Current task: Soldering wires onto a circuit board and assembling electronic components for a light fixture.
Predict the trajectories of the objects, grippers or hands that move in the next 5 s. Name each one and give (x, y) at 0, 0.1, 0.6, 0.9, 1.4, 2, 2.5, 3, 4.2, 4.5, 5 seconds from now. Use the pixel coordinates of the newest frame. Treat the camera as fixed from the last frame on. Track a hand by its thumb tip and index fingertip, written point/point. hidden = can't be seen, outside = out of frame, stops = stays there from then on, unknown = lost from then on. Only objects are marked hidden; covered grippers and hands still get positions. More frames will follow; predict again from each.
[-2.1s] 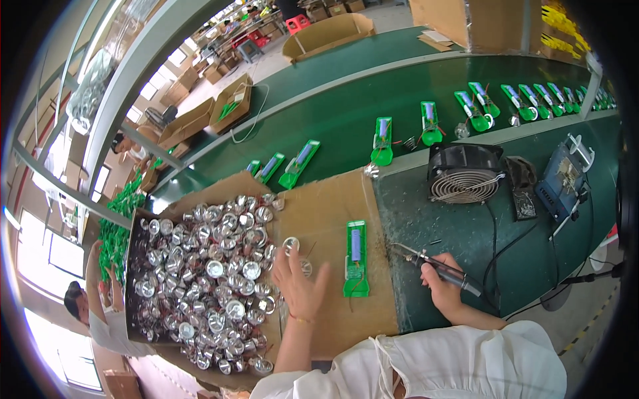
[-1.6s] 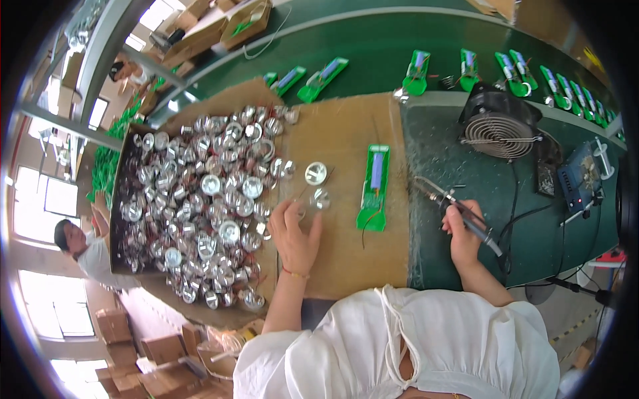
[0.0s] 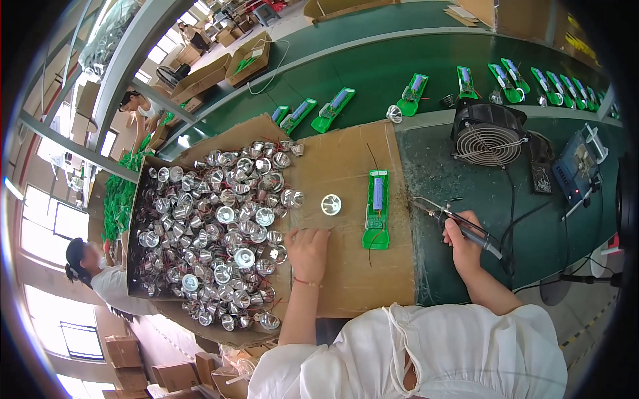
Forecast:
soldering iron: (465, 228) (466, 229) (465, 228) (468, 230) (457, 252) (443, 251) (448, 251) (447, 245) (472, 235) (464, 234) (459, 237)
green housing with battery: (376, 208) (376, 208) (376, 208) (376, 208) (376, 208) (376, 208) (376, 208) (376, 208) (376, 208) (392, 126) (408, 95)
green housing with battery: (332, 110) (332, 110) (332, 110) (332, 110) (332, 110) (332, 110) (332, 110) (332, 110) (332, 110) (332, 110) (372, 97)
silver reflector with wires: hidden (322, 249) (344, 256) (351, 261) (361, 255) (367, 253) (368, 253) (368, 254) (369, 264) (389, 170) (404, 123)
left hand: (326, 232)/(324, 232) (324, 233)/(321, 233) (340, 240)/(338, 236) (345, 243)/(342, 239) (362, 236)/(359, 236) (372, 230)/(368, 231) (373, 229)/(368, 231) (374, 230)/(371, 234) (367, 239)/(365, 240) (378, 148)/(376, 154) (365, 122)/(354, 101)
right hand: (448, 219)/(451, 220) (448, 218)/(451, 219) (448, 219)/(451, 220) (451, 220)/(454, 221) (436, 248)/(442, 240) (420, 246)/(426, 241) (424, 243)/(432, 241) (421, 238)/(428, 237) (454, 226)/(460, 227) (446, 226)/(451, 226) (440, 228)/(446, 225)

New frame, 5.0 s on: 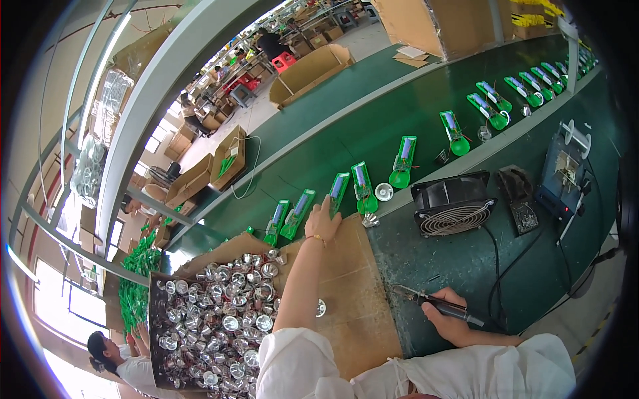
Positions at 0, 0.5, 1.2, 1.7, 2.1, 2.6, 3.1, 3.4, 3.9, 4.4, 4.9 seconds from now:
soldering iron: (445, 307) (447, 303) (448, 300) (449, 299) (449, 298) (451, 298) (451, 301) (452, 304) (436, 326) (427, 324) (432, 322)
green housing with battery: (336, 195) (358, 298) stops
silver reflector with wires: (318, 307) (318, 307) (322, 326) (331, 335) (339, 343) (339, 336) (343, 337) (343, 334) stops
left hand: (340, 214)/(326, 194) (354, 307)/(324, 282) (340, 327)/(319, 321) (335, 326)/(332, 322) (338, 327)/(336, 326) (351, 324)/(348, 325) (357, 324)/(355, 324) (356, 322)/(354, 323) stops

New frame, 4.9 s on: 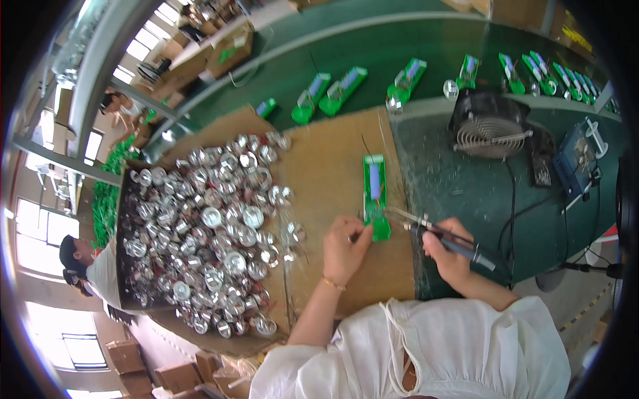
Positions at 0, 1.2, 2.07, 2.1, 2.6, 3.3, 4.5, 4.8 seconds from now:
silver reflector with wires: (353, 237) (359, 253) stops

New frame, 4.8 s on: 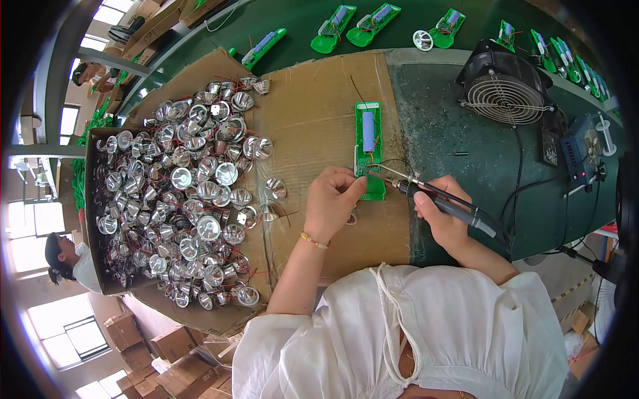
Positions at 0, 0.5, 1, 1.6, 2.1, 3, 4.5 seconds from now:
soldering iron: (446, 203) (448, 205) (477, 199) (468, 195) (461, 196) (464, 191) (475, 185)
green housing with battery: (369, 150) (369, 150) (369, 149) (424, 26) (459, 14) stops
green housing with battery: (373, 25) (373, 25) (373, 25) (373, 25) (373, 25) (334, 85) (353, 148)
green housing with battery: (333, 29) (333, 29) (333, 29) (333, 29) (353, 21) (277, 114) (278, 123)
silver reflector with wires: (351, 218) (351, 221) (358, 214) (424, 63) (456, 36) stops
silver reflector with wires: (276, 189) (276, 189) (276, 189) hidden hidden hidden (313, 210)
left hand: (363, 179)/(361, 187) (360, 178)/(358, 187) (347, 181)/(346, 181) (392, 45)/(389, 53) (379, 17)/(366, 6) (293, 133)/(290, 131) (305, 227)/(308, 206)
right hand: (418, 193)/(425, 190) (421, 193)/(427, 190) (457, 185)/(461, 186) (445, 178)/(449, 179) (440, 184)/(444, 185) (443, 178)/(447, 177) (453, 169)/(456, 171)

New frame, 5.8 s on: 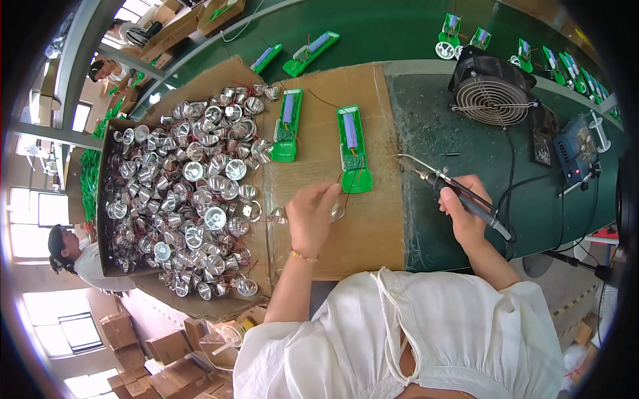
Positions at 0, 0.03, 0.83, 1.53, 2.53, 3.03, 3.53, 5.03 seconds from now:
soldering iron: (468, 199) (466, 201) (436, 190) (441, 192) (444, 191) (462, 193) (457, 191) (463, 183)
green housing with battery: (353, 149) (353, 149) (353, 149) (353, 149) (353, 149) (355, 139) (425, 33) (425, 33)
green housing with battery: (310, 53) (310, 53) (310, 53) (310, 53) (310, 53) (310, 53) (342, 45) (358, 160)
silver reflector with wires: (336, 211) (337, 210) (338, 191) (338, 188) (341, 192) (347, 182) (411, 56) (411, 56)
left hand: (333, 192)/(330, 190) (337, 190)/(334, 189) (350, 179)/(346, 184) (350, 179)/(346, 184) (357, 181)/(351, 184) (342, 177)/(341, 179) (364, 46)/(348, 37) (300, 213)/(292, 207)
right hand: (443, 189)/(447, 185) (440, 192)/(446, 188) (403, 181)/(410, 182) (411, 182)/(417, 181) (416, 182)/(422, 182) (439, 182)/(444, 182) (434, 179)/(440, 181) (441, 170)/(444, 173)

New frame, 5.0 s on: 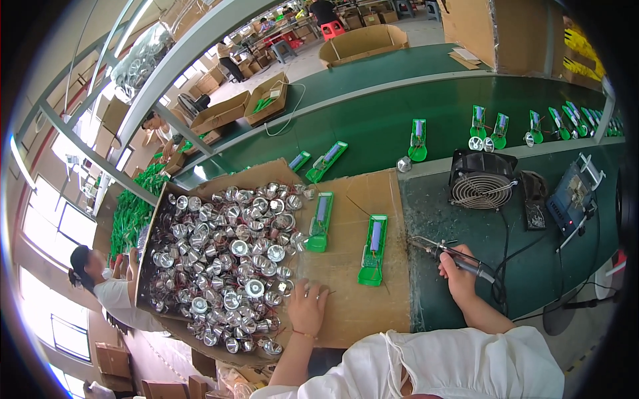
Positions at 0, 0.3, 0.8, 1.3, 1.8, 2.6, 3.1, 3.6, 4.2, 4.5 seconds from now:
soldering iron: (462, 260) (463, 261) (464, 261) (465, 261) (459, 271) (432, 280) (433, 280) (441, 280) (442, 282) (437, 283)
left hand: (325, 291)/(318, 285) (322, 295)/(321, 289) (338, 285)/(334, 280) (342, 271)/(340, 271) (356, 270)/(353, 271) (363, 269)/(360, 272) (364, 269)/(360, 272) (363, 268)/(360, 272) (356, 289)/(354, 286) (370, 277)/(366, 277)
right hand: (442, 253)/(446, 255) (443, 252)/(447, 254) (444, 253)/(447, 254) (444, 254)/(447, 254) (439, 265)/(443, 262) (408, 275)/(413, 273) (408, 273)/(415, 274) (417, 272)/(423, 271) (418, 274)/(424, 273) (412, 277)/(419, 276)

